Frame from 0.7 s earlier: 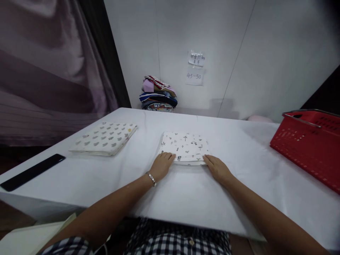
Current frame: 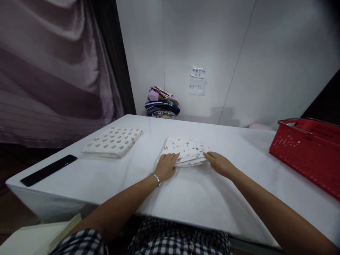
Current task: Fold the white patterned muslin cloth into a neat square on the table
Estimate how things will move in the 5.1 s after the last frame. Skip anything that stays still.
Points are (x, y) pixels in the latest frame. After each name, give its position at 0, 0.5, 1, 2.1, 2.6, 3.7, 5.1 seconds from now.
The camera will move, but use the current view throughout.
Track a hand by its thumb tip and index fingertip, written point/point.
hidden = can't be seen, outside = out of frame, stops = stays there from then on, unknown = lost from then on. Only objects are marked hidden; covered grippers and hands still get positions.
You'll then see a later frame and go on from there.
white muslin cloth with small scattered animal and plant prints: (186, 152) (198, 151) (193, 168) (193, 169) (193, 170) (190, 152) (195, 168)
left hand: (173, 167)/(180, 155) (167, 146)/(176, 131) (177, 146)/(178, 142) (176, 148)/(176, 146) (178, 149)/(176, 147) (167, 160)/(177, 156) (176, 156)/(171, 153)
right hand: (211, 161)/(202, 156) (225, 144)/(218, 129) (213, 149)/(210, 146) (205, 150)/(204, 150) (205, 153)/(204, 151) (219, 165)/(208, 159) (213, 158)/(216, 150)

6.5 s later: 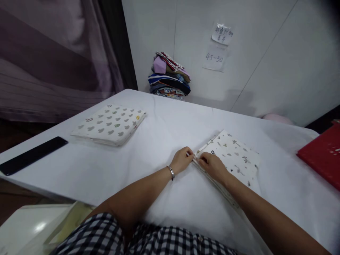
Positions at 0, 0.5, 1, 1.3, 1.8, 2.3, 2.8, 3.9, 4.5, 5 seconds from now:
white muslin cloth with small scattered animal and plant prints: (229, 160) (227, 161) (227, 161) (228, 164) (227, 165) (224, 166) (224, 166) (222, 167) (226, 164) (221, 158)
right hand: (199, 159)/(202, 163) (201, 154)/(200, 157) (195, 158)/(194, 161) (212, 150)/(205, 148) (215, 146)/(211, 147) (213, 143)/(209, 144) (212, 144)/(208, 144) (212, 140)/(208, 141) (221, 132)/(222, 134) (215, 128)/(214, 125)

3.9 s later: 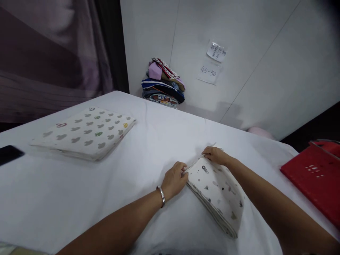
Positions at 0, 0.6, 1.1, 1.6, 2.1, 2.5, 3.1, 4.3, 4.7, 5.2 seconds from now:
white muslin cloth with small scattered animal and plant prints: (216, 187) (220, 183) (215, 176) (213, 175) (216, 175) (215, 174) (215, 173) (216, 172) (216, 172) (218, 168)
left hand: (185, 174)/(187, 169) (186, 174)/(188, 171) (186, 174)/(187, 168) (186, 175)/(187, 173) (186, 175)/(186, 173) (186, 175)/(186, 174) (188, 175)/(188, 173) (188, 176)/(193, 173) stops
right hand: (206, 155)/(201, 156) (215, 146)/(215, 148) (208, 141)/(208, 138) (205, 137)/(204, 137) (204, 140)/(203, 136) (203, 143)/(200, 138) (200, 156)/(198, 158) (197, 155)/(193, 146) (192, 156)/(192, 147) (195, 185)/(192, 167)

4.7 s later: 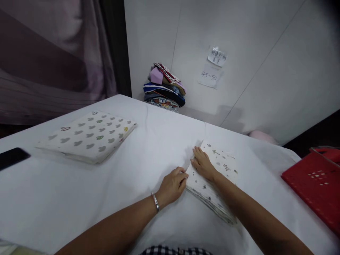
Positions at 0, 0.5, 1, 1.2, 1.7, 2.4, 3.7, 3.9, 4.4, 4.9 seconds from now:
white muslin cloth with small scattered animal and plant prints: (214, 177) (215, 174) (221, 176) (223, 179) (225, 179) stops
left hand: (185, 180)/(190, 177) (185, 179)/(190, 179) (196, 196)/(199, 193) (205, 214)/(208, 207) (195, 166)/(197, 164) (199, 146)/(195, 146) (199, 162)/(195, 165) (201, 162)/(195, 164) (206, 164)/(197, 157) (218, 208)/(216, 202)
right hand: (190, 160)/(190, 151) (192, 190)/(190, 171) (237, 211)/(224, 196) (246, 213)/(233, 199) (206, 207)/(201, 193) (207, 207)/(198, 194) (206, 211)/(199, 199) (206, 211)/(198, 198) (236, 216)/(230, 201) (253, 211)/(249, 198)

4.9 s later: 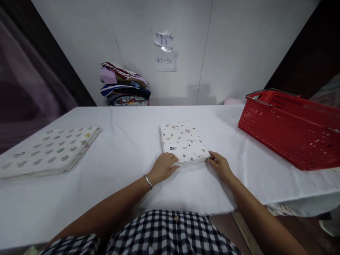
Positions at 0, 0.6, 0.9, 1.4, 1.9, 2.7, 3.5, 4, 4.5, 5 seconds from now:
left hand: (178, 166)/(178, 163) (176, 166)/(176, 164) (176, 167)/(176, 164) (173, 171)/(176, 164) (168, 165)/(171, 166) (164, 140)/(161, 143) (163, 131)/(160, 134) (163, 131)/(158, 133) (161, 133)/(159, 130) (165, 148)/(163, 142)
right hand: (208, 159)/(207, 152) (210, 158)/(205, 152) (210, 159)/(206, 153) (199, 164)/(195, 153) (185, 168)/(180, 157) (171, 175)/(164, 162) (169, 176)/(162, 163) (169, 173)/(162, 163) (182, 171)/(173, 166) (207, 157)/(199, 151)

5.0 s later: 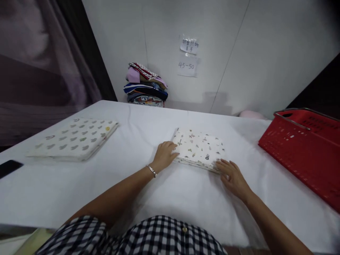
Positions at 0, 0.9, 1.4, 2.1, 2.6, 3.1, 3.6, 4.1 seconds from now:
left hand: (178, 154)/(177, 148) (184, 158)/(186, 159) (183, 157)/(183, 159) (182, 157)/(184, 157) (178, 158)/(181, 159) (180, 159)/(182, 160) (180, 161)/(180, 163) (180, 162)/(181, 163)
right hand: (222, 173)/(214, 164) (214, 170)/(209, 167) (215, 168)/(210, 165) (215, 168)/(210, 165) (215, 168)/(211, 165) (213, 171)/(210, 165) (214, 171)/(210, 165) (198, 165)/(195, 161)

